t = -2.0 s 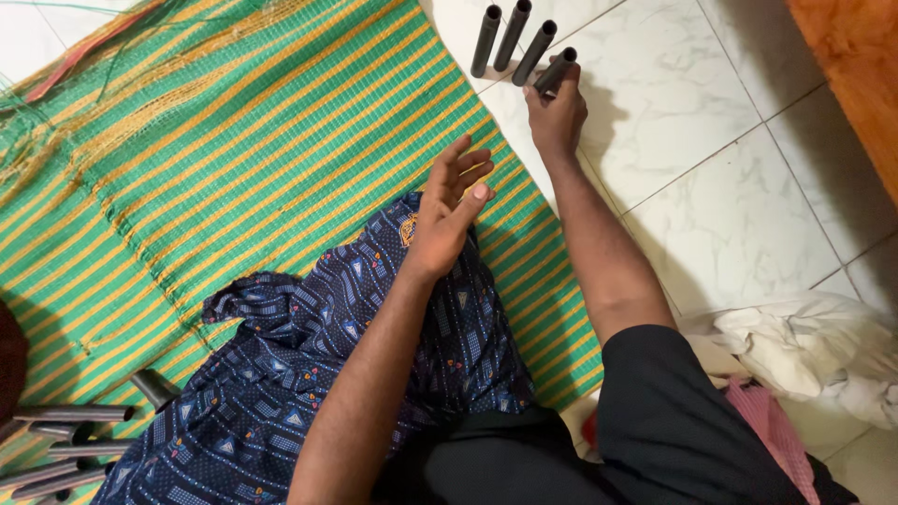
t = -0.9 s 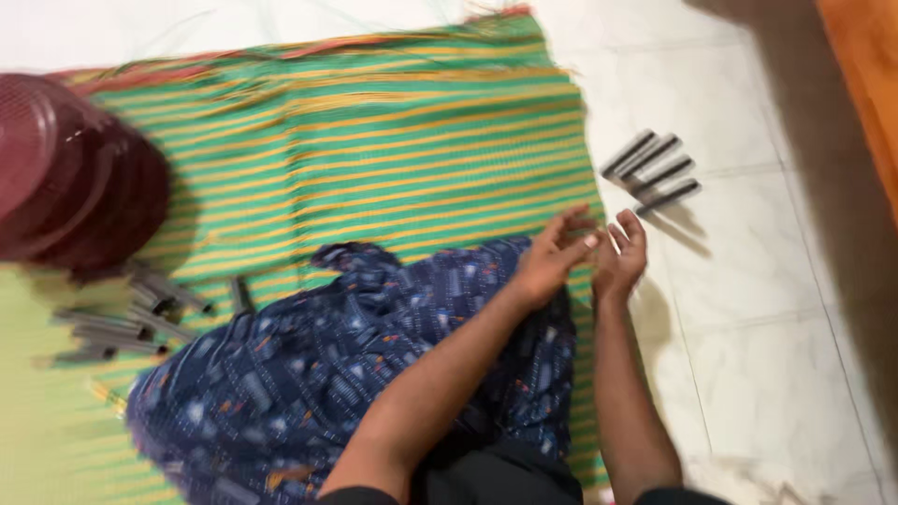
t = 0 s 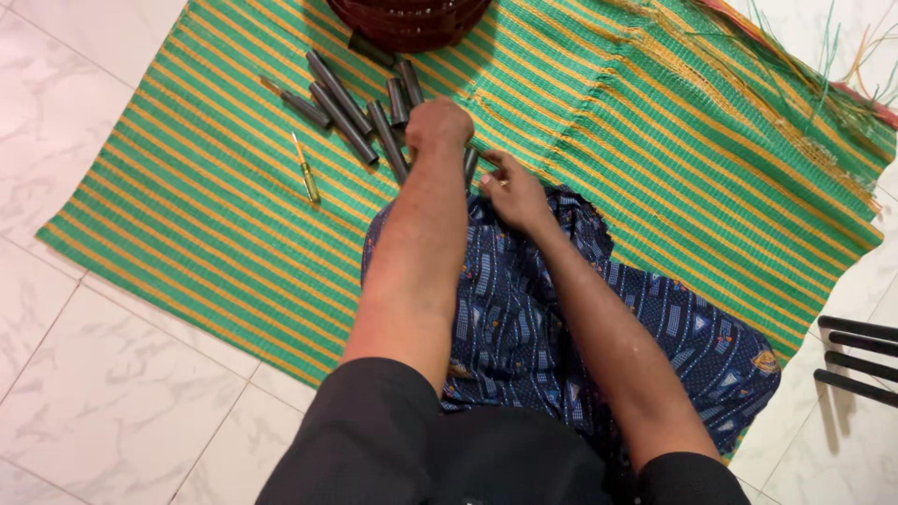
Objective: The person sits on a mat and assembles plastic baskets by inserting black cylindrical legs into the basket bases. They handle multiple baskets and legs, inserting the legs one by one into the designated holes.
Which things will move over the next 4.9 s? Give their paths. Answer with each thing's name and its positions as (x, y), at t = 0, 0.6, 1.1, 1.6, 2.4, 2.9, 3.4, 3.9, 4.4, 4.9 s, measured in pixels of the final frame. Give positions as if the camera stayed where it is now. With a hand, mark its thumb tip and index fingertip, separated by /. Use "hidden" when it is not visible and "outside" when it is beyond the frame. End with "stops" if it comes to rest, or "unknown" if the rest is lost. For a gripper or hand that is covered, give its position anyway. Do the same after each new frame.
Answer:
long black plastic tube: (413, 93) (525, 152) (628, 207) (652, 213) (693, 265) (683, 231) (768, 330) (781, 449) (810, 407) (824, 385)
short black flared leg: (470, 164) (520, 106) (502, 68) stops
left hand: (456, 123)/(440, 110) (458, 101)/(453, 84) (591, 196)/(607, 169) (650, 189)/(653, 152) (721, 295)/(754, 277) (656, 219)/(653, 203) (734, 280)/(741, 257) (795, 394)/(802, 373) (799, 416)/(809, 394) (795, 403)/(810, 381)
right hand: (483, 177)/(486, 150) (506, 181)/(519, 123) (672, 229)/(702, 195) (660, 239)/(657, 226) (677, 244)/(688, 223) (731, 261)/(732, 237) (765, 322)/(803, 311) (763, 434)/(800, 451) (795, 400)/(825, 413) (766, 407)/(815, 450)

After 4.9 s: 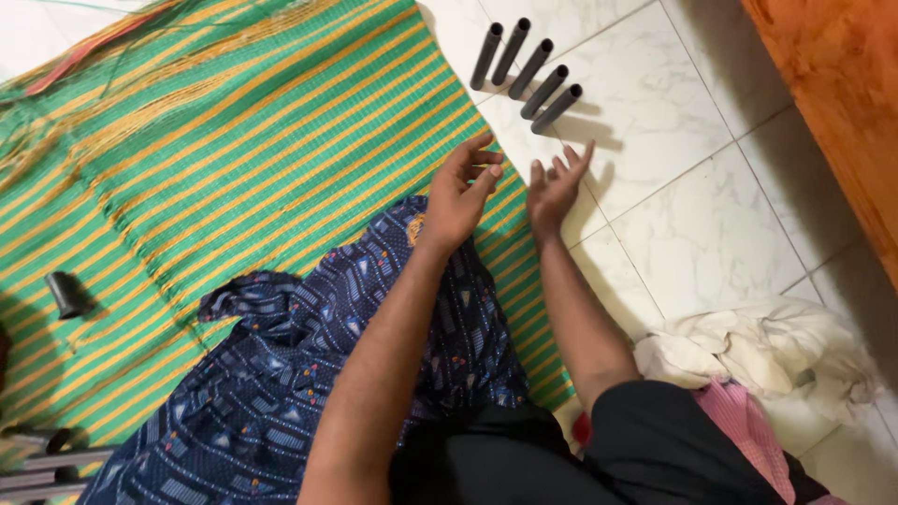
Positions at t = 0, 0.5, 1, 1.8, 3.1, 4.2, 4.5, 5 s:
long black plastic tube: (45, 462) (45, 462) (45, 462) (0, 468) (143, 253) (162, 220) (374, 152) (591, 178)
left hand: (498, 171)/(491, 140) (247, 187)/(243, 174) outside outside (119, 289)/(119, 276) (140, 275)/(103, 256) (321, 205)/(310, 184) (504, 198)/(500, 182)
right hand: (537, 163)/(590, 145) (286, 193)/(278, 181) (44, 383)/(22, 366) (85, 355)/(66, 335) (186, 218)/(169, 205) (221, 173)/(206, 141) (357, 176)/(355, 127) (555, 182)/(590, 162)

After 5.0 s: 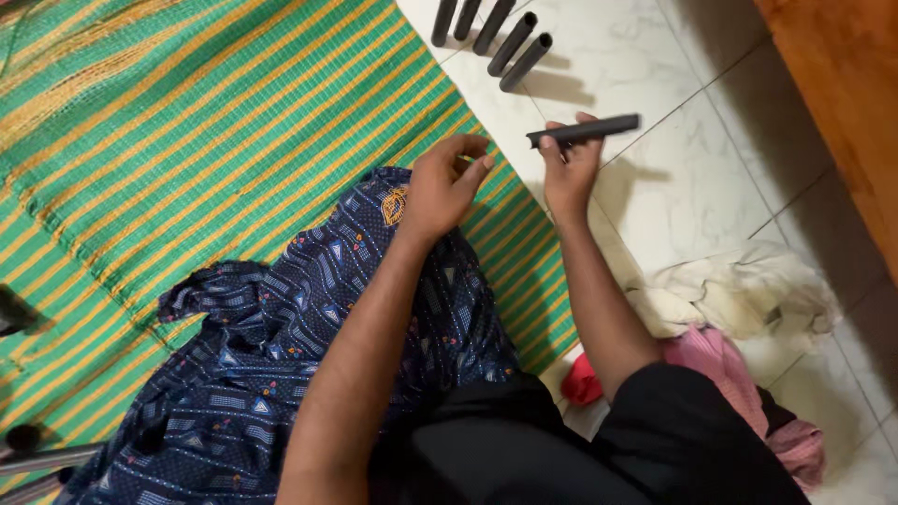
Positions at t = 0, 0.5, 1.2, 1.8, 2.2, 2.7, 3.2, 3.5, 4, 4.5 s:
long black plastic tube: (584, 130) (559, 110) (555, 107) (546, 112) (495, 158) (556, 127) (562, 98) (559, 100) (558, 86) (558, 86)
left hand: (491, 163)/(485, 145) (510, 168)/(507, 150) (506, 174)/(503, 153) (504, 173)/(501, 152) (486, 151)/(473, 121) (504, 163)/(490, 130) (510, 167)/(500, 146) (512, 167)/(501, 144) (512, 162)/(503, 139) (487, 168)/(478, 138)
right hand: (545, 139)/(580, 113) (529, 128)/(546, 113) (524, 129)/(557, 97) (525, 132)/(550, 105) (517, 180)/(526, 158) (526, 144)/(541, 121) (536, 120)/(554, 105) (531, 126)/(555, 103) (528, 148)/(581, 112) (520, 128)/(505, 137)

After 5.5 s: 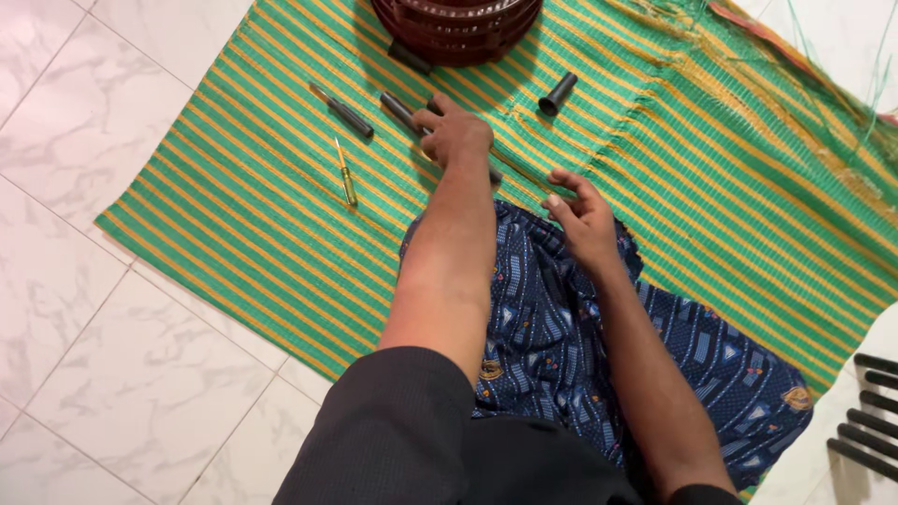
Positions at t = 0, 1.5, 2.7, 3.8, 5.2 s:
long black plastic tube: (470, 154) (772, 231) (759, 227) outside outside
short black flared leg: (438, 109) (515, 68) stops
left hand: (472, 131)/(433, 98) (684, 224)/(701, 197) (663, 187)/(665, 182) (844, 471)/(826, 472) (826, 457)/(816, 456)
right hand: (553, 199)/(557, 173) (735, 237)/(752, 222) (739, 244)/(769, 221) (813, 467)/(839, 475) (783, 453)/(800, 462)

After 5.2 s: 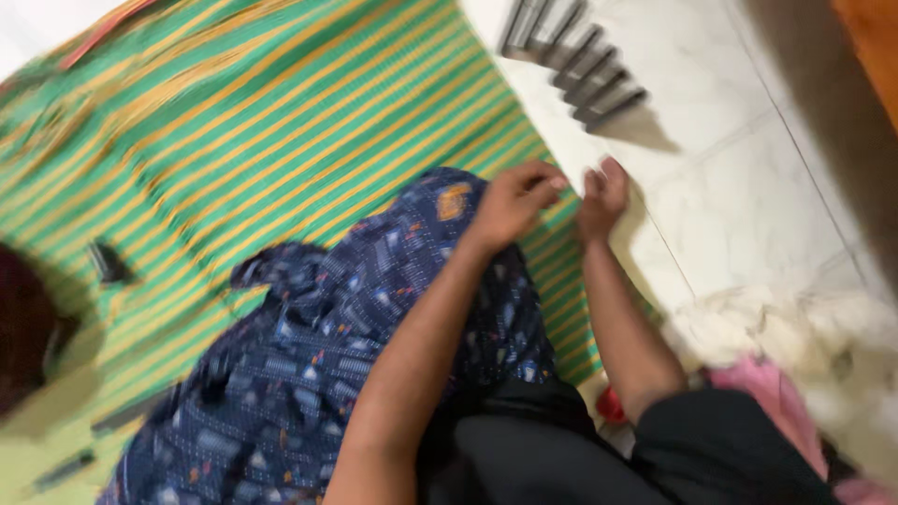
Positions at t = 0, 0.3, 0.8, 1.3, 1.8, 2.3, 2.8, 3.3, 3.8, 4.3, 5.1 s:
long black plastic tube: (135, 410) (135, 410) (90, 401) outside (119, 273) (116, 221) (149, 212) (190, 220) (303, 213) (586, 183) (584, 147)
left hand: (558, 188)/(560, 188) (503, 209)/(501, 197) (108, 365)/(95, 340) (64, 320)/(14, 311) (172, 290)/(140, 247) (120, 230)/(84, 227) (143, 221)/(120, 207) (197, 230)/(185, 213) (316, 216)/(307, 187) (487, 213)/(493, 198) (505, 216)/(518, 205)
right hand: (590, 171)/(608, 157) (544, 155)/(533, 160) (163, 308)/(148, 304) (161, 320)/(134, 301) (213, 211)/(201, 182) (249, 168)/(241, 147) (269, 169)/(262, 139) (262, 171)/(248, 159) (307, 226)/(303, 184) (554, 180)/(578, 162) (552, 163)/(582, 144)

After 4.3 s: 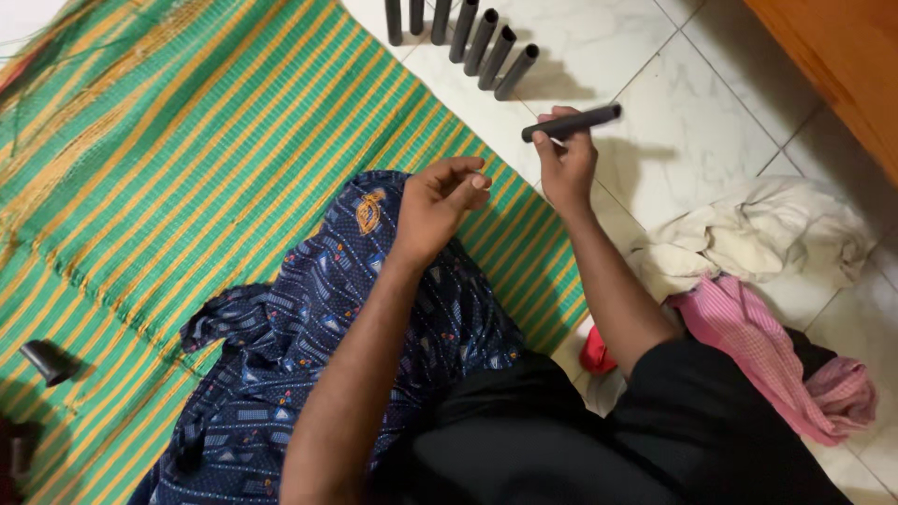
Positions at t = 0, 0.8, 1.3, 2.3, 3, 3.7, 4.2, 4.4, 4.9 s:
long black plastic tube: (571, 123) (558, 90) (529, 103) stops
short black flared leg: (45, 363) (45, 363) (45, 363) (45, 363) outside (14, 287) (79, 290) (79, 303) (75, 319)
short black flared leg: (21, 452) (21, 452) outside outside outside outside outside outside outside
left hand: (481, 179)/(483, 163) (499, 176)/(509, 163) (492, 183)/(500, 163) outside (17, 378)/(12, 386) outside (15, 334)/outside (70, 302)/(55, 280) (56, 302)/(69, 287)
right hand: (537, 132)/(556, 109) (529, 119)/(554, 92) (549, 158)/(549, 151) (82, 402)/(49, 380) (56, 364)/(4, 351) (53, 289)/(33, 267) (100, 249)/(91, 262) (92, 267)/(84, 274) (110, 339)/(49, 305)

